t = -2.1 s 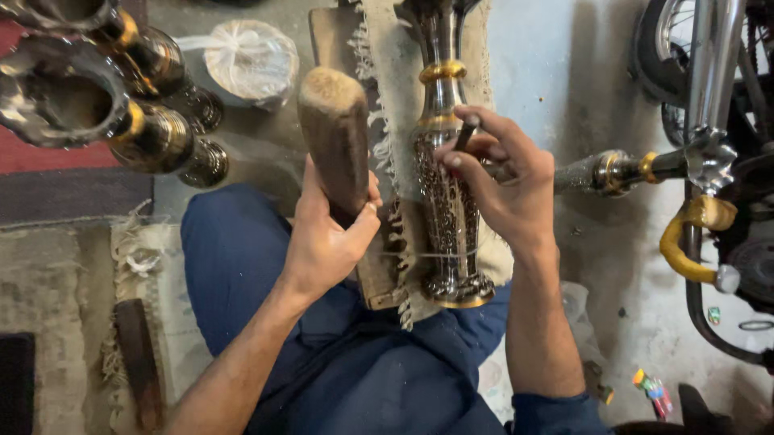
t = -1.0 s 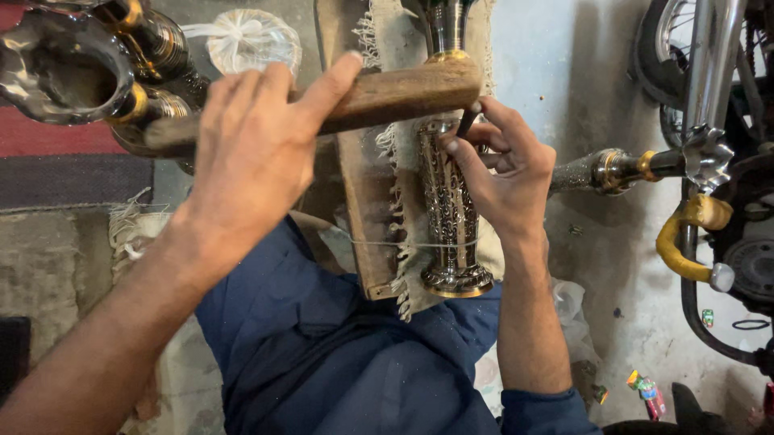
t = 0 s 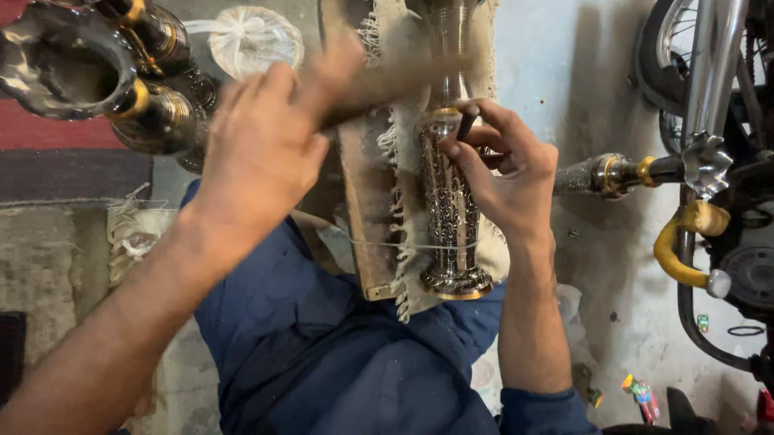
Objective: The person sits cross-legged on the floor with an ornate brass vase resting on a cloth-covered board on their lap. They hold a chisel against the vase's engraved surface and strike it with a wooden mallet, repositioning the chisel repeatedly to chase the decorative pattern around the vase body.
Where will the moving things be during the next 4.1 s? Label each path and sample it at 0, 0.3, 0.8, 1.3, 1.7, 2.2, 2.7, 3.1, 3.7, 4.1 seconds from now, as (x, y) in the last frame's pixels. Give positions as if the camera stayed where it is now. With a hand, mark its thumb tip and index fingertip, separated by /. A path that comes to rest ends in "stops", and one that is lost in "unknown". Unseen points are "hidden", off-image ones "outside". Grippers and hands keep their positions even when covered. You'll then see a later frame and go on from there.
wooden mallet stick: (333, 99) (310, 101) (323, 91) (317, 105) (313, 86) (308, 168) (314, 248) (311, 239) (301, 209) (320, 164)
small metal chisel: (463, 130) (462, 131) (458, 132) (454, 135) (454, 135) (552, 134) (519, 126) (460, 108) (428, 120) (422, 118)
left hand: (311, 127)/(347, 47) (290, 106)/(349, 43) (309, 121)/(350, 43) (297, 116)/(354, 45) (305, 98)/(371, 32) (304, 206)/(306, 141) (398, 283)/(410, 238) (421, 274)/(470, 252) (318, 242)/(299, 201) (322, 204)/(299, 134)
right hand: (453, 143)/(467, 100) (452, 145)/(465, 101) (453, 146)/(461, 101) (450, 145)/(458, 104) (452, 143)/(463, 101) (543, 136)/(559, 110) (512, 134)/(518, 103) (461, 119)/(450, 83) (437, 131)/(418, 89) (433, 135)/(413, 91)

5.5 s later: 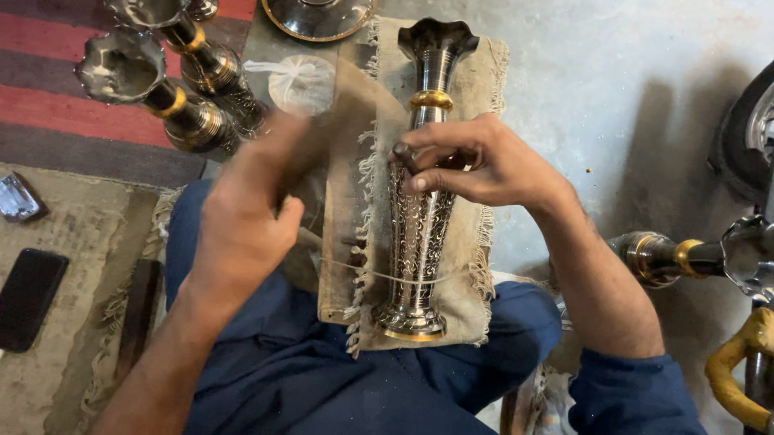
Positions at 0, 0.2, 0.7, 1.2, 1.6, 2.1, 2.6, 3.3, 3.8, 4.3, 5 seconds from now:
wooden mallet stick: (296, 151) (297, 149) (309, 165) (310, 158) (296, 153) (287, 187) (282, 260) (281, 262) (299, 264) (319, 143) (303, 101)
small metal chisel: (410, 167) (409, 167) (410, 173) (414, 170) (415, 160) (505, 101) (557, 162) (560, 212) (449, 145) (439, 147) (436, 136)
left hand: (289, 191)/(285, 115) (289, 192)/(285, 117) (290, 192)/(270, 114) (296, 195)/(294, 118) (302, 201)/(285, 116) (280, 232)/(276, 172) (339, 268)/(343, 228) (446, 367)/(464, 356) (308, 285)/(306, 251) (309, 191)/(316, 132) (293, 151)/(301, 76)
right hand: (419, 184)/(408, 153) (419, 186)/(405, 155) (420, 186)/(402, 157) (424, 188)/(404, 162) (419, 180)/(405, 140) (490, 131)/(489, 100) (525, 157)/(541, 157) (544, 217)/(556, 196) (444, 162)/(449, 129) (436, 161)/(438, 120) (433, 152)/(434, 110)

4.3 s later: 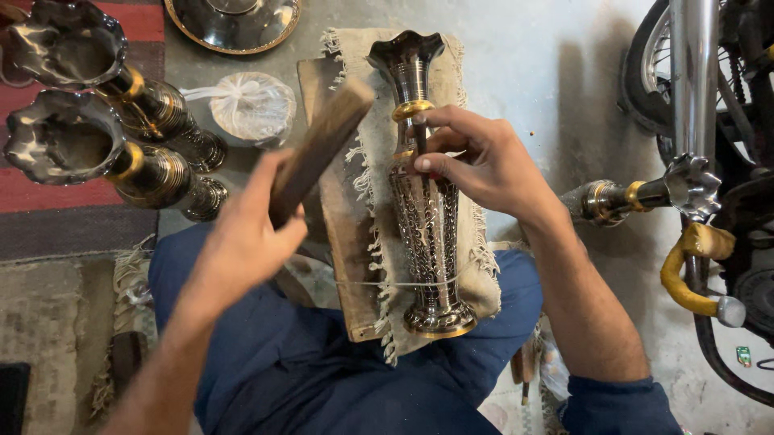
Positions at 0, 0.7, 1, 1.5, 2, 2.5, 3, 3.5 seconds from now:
wooden mallet stick: (305, 169) (286, 132) (289, 109) (306, 128) (306, 136) (291, 117) (289, 150) (321, 113)
small metal chisel: (421, 147) (418, 139) (417, 143) (416, 140) (417, 141) (416, 142) (443, 144) (434, 154)
left hand: (301, 217)/(293, 156) (278, 182)/(273, 106) (285, 170)/(277, 87) (291, 170)/(299, 89) (288, 168)/(302, 82) (284, 167)/(292, 82) (313, 194)/(300, 131) (296, 165)/(314, 88)
right hand: (421, 161)/(415, 122) (419, 154)/(411, 114) (417, 156)/(412, 117) (419, 155)/(412, 113) (421, 154)/(412, 119) (419, 156)/(409, 119) (435, 158)/(429, 119) (432, 170)/(432, 127)

